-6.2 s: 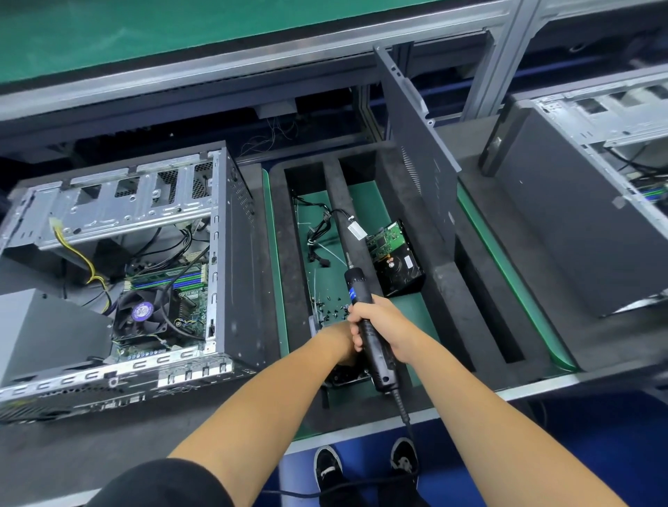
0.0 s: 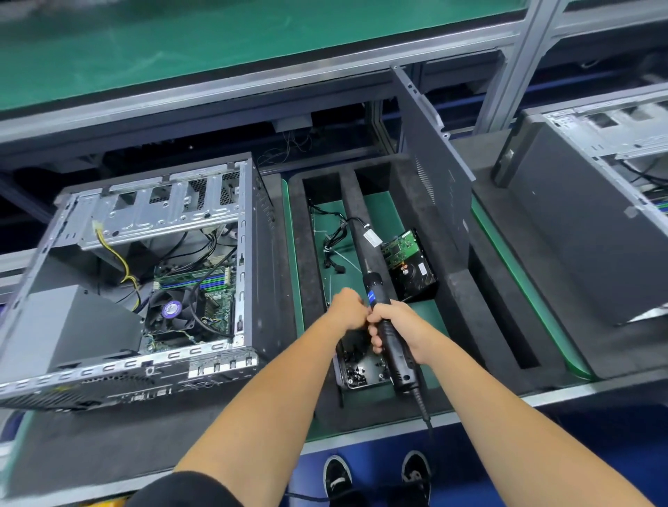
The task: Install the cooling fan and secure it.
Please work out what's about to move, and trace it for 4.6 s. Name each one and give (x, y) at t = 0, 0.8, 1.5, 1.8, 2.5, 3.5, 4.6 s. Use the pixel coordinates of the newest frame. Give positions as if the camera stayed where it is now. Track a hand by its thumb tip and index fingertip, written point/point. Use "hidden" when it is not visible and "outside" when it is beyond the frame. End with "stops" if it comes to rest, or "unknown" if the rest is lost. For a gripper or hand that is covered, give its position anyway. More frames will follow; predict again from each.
black corded electric screwdriver: (389, 332) (362, 322) (221, 407) (110, 466) outside outside outside
left hand: (357, 311)/(360, 317) (326, 211)/(339, 225) (170, 262)/(187, 279) (80, 295)/(94, 317) (42, 370)/(63, 384) (58, 415)/(55, 430) (70, 405)/(71, 406)
right hand: (367, 321)/(370, 315) (334, 304)/(339, 313) (186, 385)/(186, 399) (79, 431)/(72, 449) outside outside outside

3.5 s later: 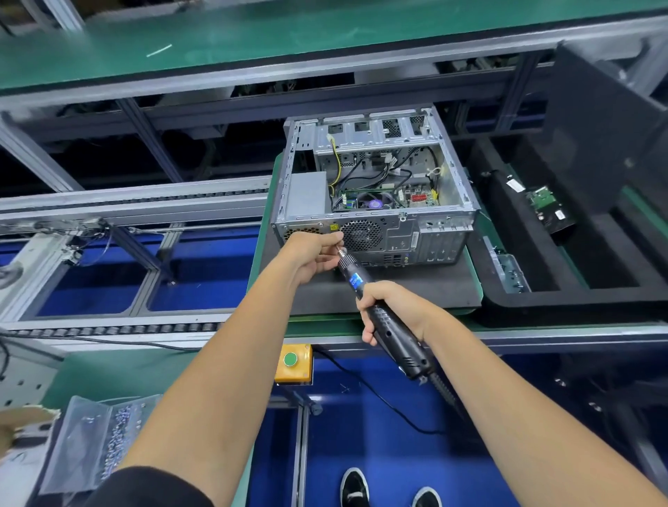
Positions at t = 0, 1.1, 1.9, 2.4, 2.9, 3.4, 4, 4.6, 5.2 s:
black corded electric screwdriver: (383, 317) (362, 317) (359, 312) (357, 308) (353, 308) (345, 310) (340, 305) stops
left hand: (343, 235)/(342, 243) (338, 237)/(339, 238) (337, 235)/(342, 233) (334, 227)/(342, 228) (335, 226)/(342, 228) (333, 225)/(341, 227) (309, 193)/(316, 204) (326, 212)/(340, 214) (324, 210)/(340, 212)
right hand: (359, 309)/(362, 314) (330, 299)/(348, 296) (337, 321)/(341, 295) (340, 327)/(339, 293) (334, 325)/(335, 292) (325, 319)/(331, 290) (317, 311)/(327, 289) (316, 311)/(327, 292) (317, 305)/(330, 285)

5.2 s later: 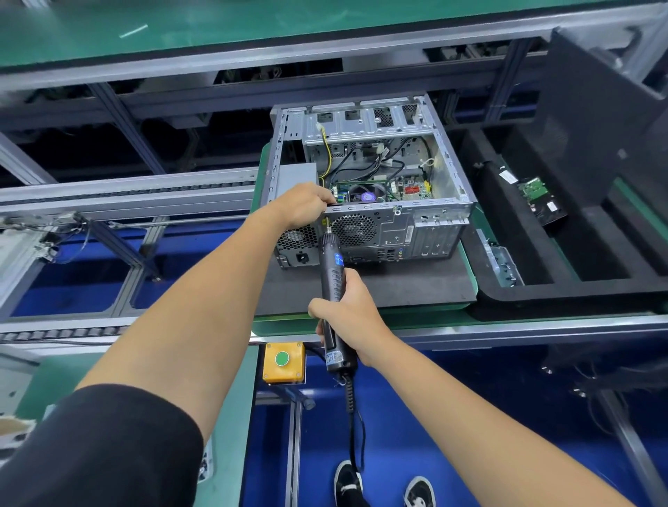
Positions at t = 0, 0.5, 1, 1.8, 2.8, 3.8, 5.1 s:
black corded electric screwdriver: (335, 304) (336, 301) (339, 302) (360, 297) (451, 218) (534, 243) (538, 236)
left hand: (315, 204)/(332, 206) (319, 214)/(332, 210) (323, 214)/(334, 206) (329, 221)/(335, 211) (422, 171)/(423, 174) (498, 242)/(503, 247) (497, 250)/(492, 254)
right hand: (309, 305)/(323, 283) (310, 301)/(323, 284) (310, 299)/(324, 286) (340, 292)/(348, 286) (429, 206)/(436, 202) (521, 237)/(520, 233) (525, 232)/(532, 231)

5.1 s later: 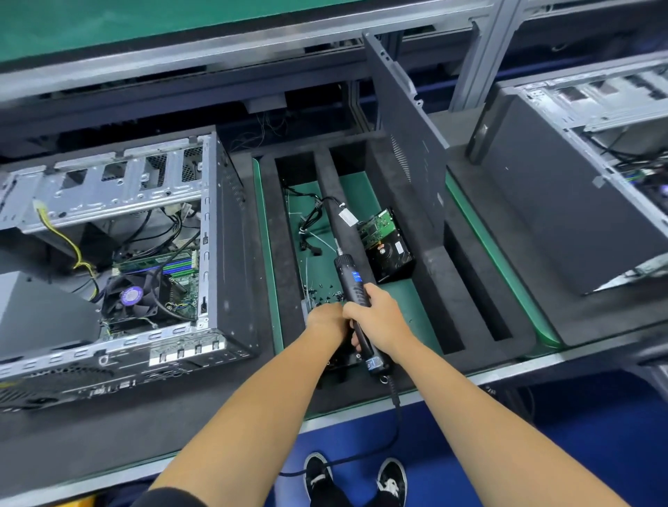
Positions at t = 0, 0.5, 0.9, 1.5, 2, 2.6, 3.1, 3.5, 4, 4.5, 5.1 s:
black corded electric screwdriver: (361, 313) (361, 312) (362, 311) (361, 312) (362, 312) (362, 313) (364, 315) (355, 320) (335, 303) (254, 328) outside
left hand: (337, 317)/(337, 319) (337, 311)/(340, 313) (340, 326)/(341, 320) (339, 325)/(339, 321) (337, 324)/(339, 318) (341, 316)/(345, 319) (317, 264)/(329, 265) (311, 235)/(318, 238) (281, 189)/(284, 198) (192, 205)/(203, 210) (7, 302)/(35, 325)
right hand: (346, 310)/(356, 306) (346, 309)/(355, 306) (346, 310)/(355, 307) (346, 311)/(354, 307) (345, 310)/(354, 307) (346, 309)/(352, 306) (347, 314)/(351, 308) (335, 322)/(338, 312) (310, 305)/(319, 297) (223, 331)/(236, 323) outside

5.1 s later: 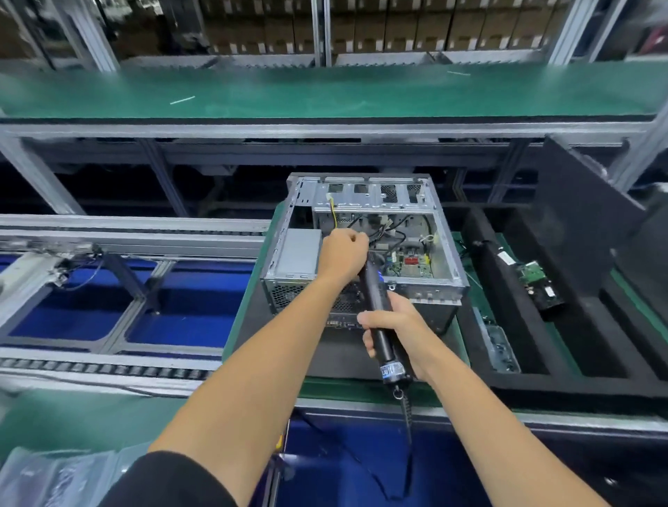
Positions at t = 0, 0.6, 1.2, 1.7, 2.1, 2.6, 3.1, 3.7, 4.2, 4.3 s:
black corded electric screwdriver: (380, 319) (377, 370) (383, 418) (382, 406) (382, 402) (382, 402) (379, 400) stops
left hand: (359, 236)/(357, 255) (359, 269)/(341, 285) (363, 263)/(346, 280) stops
right hand: (356, 319)/(363, 303) (349, 380)/(357, 343) (360, 427)/(365, 401) (359, 411)/(366, 393) (360, 407)/(366, 391) (361, 408)/(367, 389) (358, 405)/(368, 388) (352, 399)/(365, 382) (351, 394)/(367, 383) (351, 384)/(367, 383)

